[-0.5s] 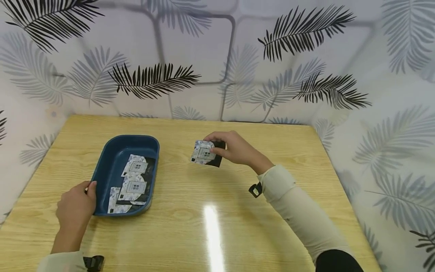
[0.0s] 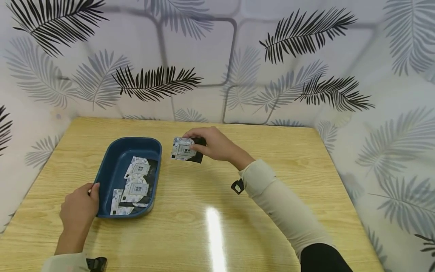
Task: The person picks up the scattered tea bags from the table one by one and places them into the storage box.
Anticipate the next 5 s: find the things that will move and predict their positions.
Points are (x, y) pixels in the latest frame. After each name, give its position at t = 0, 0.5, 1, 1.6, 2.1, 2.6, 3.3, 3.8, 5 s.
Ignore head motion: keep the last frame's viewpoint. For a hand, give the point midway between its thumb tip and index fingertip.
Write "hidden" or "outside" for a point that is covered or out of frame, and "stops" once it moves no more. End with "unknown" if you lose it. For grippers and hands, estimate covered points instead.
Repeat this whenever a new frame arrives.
black and white patterned tea bag: (187, 150) (163, 147) (152, 146) (142, 147) (137, 153) (136, 160) (143, 168) stops
right hand: (191, 143) (169, 139) (158, 138) (148, 139) (143, 146) (143, 151) (150, 157) (151, 145) (181, 158)

